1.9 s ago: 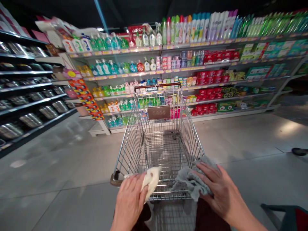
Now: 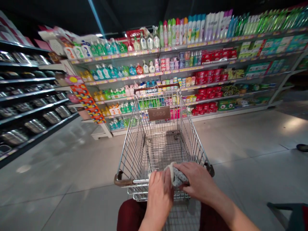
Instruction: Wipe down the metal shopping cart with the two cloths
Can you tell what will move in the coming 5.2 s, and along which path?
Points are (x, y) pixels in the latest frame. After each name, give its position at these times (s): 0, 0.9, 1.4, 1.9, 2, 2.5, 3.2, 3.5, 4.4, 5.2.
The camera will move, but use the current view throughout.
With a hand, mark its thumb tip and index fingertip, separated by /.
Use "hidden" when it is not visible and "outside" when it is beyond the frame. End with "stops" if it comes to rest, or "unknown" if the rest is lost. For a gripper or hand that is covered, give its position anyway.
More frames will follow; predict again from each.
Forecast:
cream polka-dot cloth: (170, 172) (160, 174) (135, 174) (149, 179) (149, 179) (148, 179) (147, 177) stops
grey patterned cloth: (180, 177) (178, 176) (176, 176) (204, 170) (204, 167) (184, 175) (178, 173) (206, 163) (189, 161) (187, 160)
left hand: (170, 183)/(173, 168) (156, 186)/(158, 171) (147, 179)/(149, 179) (161, 174)/(159, 181) stops
right hand: (182, 183)/(173, 167) (187, 182)/(173, 170) (183, 183)/(170, 170) (207, 178)/(203, 162) (204, 178)/(201, 163) (180, 182)/(176, 174) (177, 186)/(168, 175) (206, 171)/(202, 161) (186, 161)/(188, 160) (186, 161)/(187, 159)

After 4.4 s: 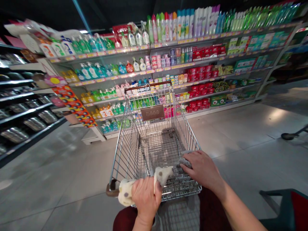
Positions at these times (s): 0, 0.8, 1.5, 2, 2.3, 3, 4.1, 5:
cream polka-dot cloth: (143, 185) (143, 184) (143, 185) (144, 184) (144, 184) (144, 184) (145, 181) (144, 177)
grey patterned cloth: (185, 162) (184, 161) (185, 160) (185, 160) (185, 160) (185, 160) (184, 157) (184, 154)
left hand: (156, 181)/(156, 187) (156, 180)/(156, 185) (155, 181)/(156, 186) (155, 181)/(156, 186) (155, 181)/(156, 186) (155, 180)/(156, 186) (157, 178)/(157, 183) (156, 174)/(155, 178)
right hand: (182, 163)/(184, 162) (182, 163)/(183, 161) (182, 163)/(183, 160) (182, 162)/(183, 160) (182, 162)/(183, 160) (182, 162)/(183, 160) (182, 159)/(183, 156) (180, 156)/(180, 153)

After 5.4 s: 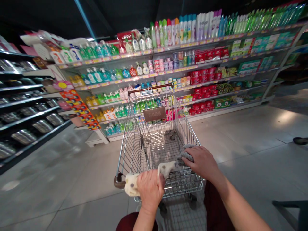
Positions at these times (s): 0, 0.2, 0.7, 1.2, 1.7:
metal shopping cart: (157, 143) (157, 140) (155, 137) stops
cream polka-dot cloth: (148, 177) (147, 173) (146, 163) (145, 164) (147, 166)
grey patterned cloth: (186, 156) (184, 153) (178, 146) (180, 141) (172, 151)
left hand: (160, 174)/(158, 180) (159, 169)/(157, 174) (158, 158)/(156, 162) (159, 158)/(156, 162) (171, 161)/(165, 145)
right hand: (183, 158)/(185, 155) (181, 154)/(183, 152) (177, 146)/(180, 146) (179, 138)/(179, 138) (169, 153)/(168, 140)

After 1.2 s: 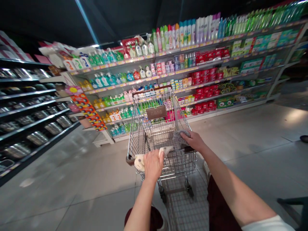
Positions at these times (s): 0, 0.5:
grey patterned cloth: (181, 137) (175, 146)
left hand: (163, 153)/(160, 157) (174, 156)/(168, 142)
right hand: (181, 134)/(181, 135) (172, 147)/(171, 137)

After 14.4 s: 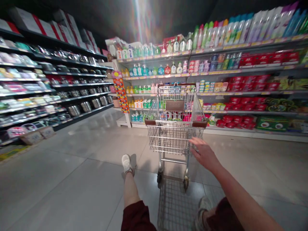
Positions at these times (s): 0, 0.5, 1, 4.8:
metal shopping cart: (175, 123) (175, 125) (177, 136) (162, 120)
cream polka-dot cloth: hidden hidden outside (131, 139)
right hand: (192, 148)/(188, 141) (179, 128)/(182, 127) (187, 141)/(189, 139) unknown

